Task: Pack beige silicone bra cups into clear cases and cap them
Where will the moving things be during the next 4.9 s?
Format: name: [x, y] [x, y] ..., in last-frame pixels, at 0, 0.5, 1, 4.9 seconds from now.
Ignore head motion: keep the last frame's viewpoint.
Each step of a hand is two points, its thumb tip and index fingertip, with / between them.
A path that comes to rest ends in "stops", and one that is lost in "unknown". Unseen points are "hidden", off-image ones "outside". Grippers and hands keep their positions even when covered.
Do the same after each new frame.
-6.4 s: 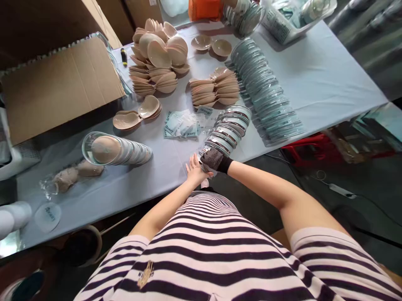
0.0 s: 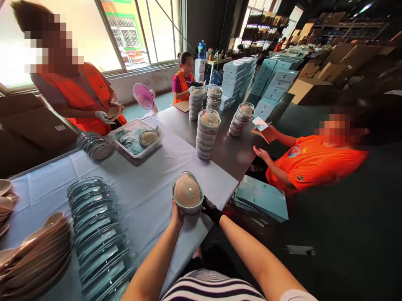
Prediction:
stack of clear cases filled with bra cups: [188, 197] [192, 166] [200, 157] hidden
right hand: [196, 208]/[195, 196] [202, 130]/[206, 119] [210, 126]/[208, 119] outside

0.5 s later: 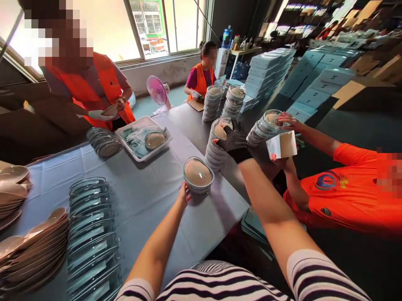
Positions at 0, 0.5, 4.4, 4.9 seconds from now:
stack of clear cases filled with bra cups: [198, 178] [208, 170] hidden hidden
left hand: [185, 181]/[188, 182] [195, 172]/[193, 169] outside outside
right hand: [214, 143]/[221, 129] [224, 138]/[223, 129] outside unknown

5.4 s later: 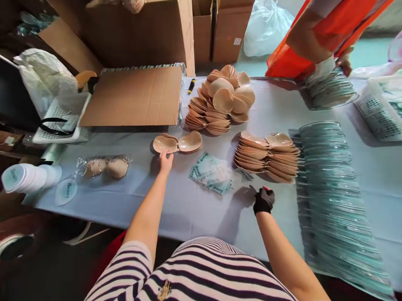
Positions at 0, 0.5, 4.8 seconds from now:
flat brown cardboard sheet: [134, 97] [134, 97] outside
left hand: [172, 156]/[171, 151] [161, 141]/[159, 142] outside

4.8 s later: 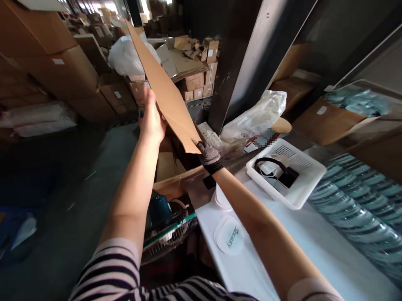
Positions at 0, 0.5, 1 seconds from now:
flat brown cardboard sheet: [166, 94] [170, 118] [172, 124]
left hand: [157, 95]/[147, 84] [171, 138]/[167, 123] [163, 125]/[163, 118]
right hand: [199, 151]/[193, 140] [182, 167]/[179, 154] [194, 191]/[190, 179]

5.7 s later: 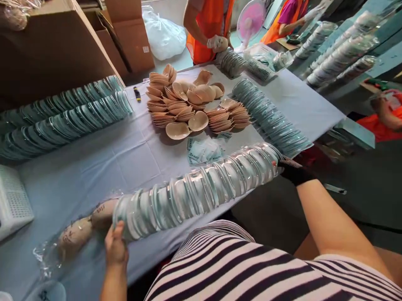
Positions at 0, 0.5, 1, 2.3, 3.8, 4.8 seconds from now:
long row of empty clear cases: [198, 192] [233, 168] [236, 162] stops
pair of beige silicone bra cups: hidden hidden hidden [192, 139] [239, 165] [238, 178]
left hand: [122, 217]/[124, 215] [179, 197]/[178, 199] [182, 156]/[178, 153] [186, 138]/[185, 137] [233, 158]/[231, 162] [232, 172]/[234, 175]
right hand: [271, 158]/[261, 155] [271, 143]/[267, 146] [235, 115]/[232, 114] [190, 128]/[191, 130] [234, 154]/[234, 156] [229, 159]/[229, 163]

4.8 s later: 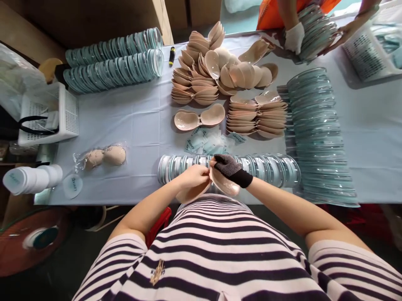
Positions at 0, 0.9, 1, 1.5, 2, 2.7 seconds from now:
pair of beige silicone bra cups: [209, 186] [223, 191] [221, 191] [221, 191] [206, 188] [203, 167]
left hand: [207, 177]/[208, 181] [219, 176]/[218, 182] [220, 176]/[219, 183] [217, 188]/[218, 187] [210, 169]/[216, 170] [202, 167]/[203, 162]
right hand: [212, 164]/[211, 168] [219, 176]/[222, 176] [221, 175]/[222, 176] [223, 174]/[220, 175] [206, 173]/[198, 158] [201, 142]/[198, 136]

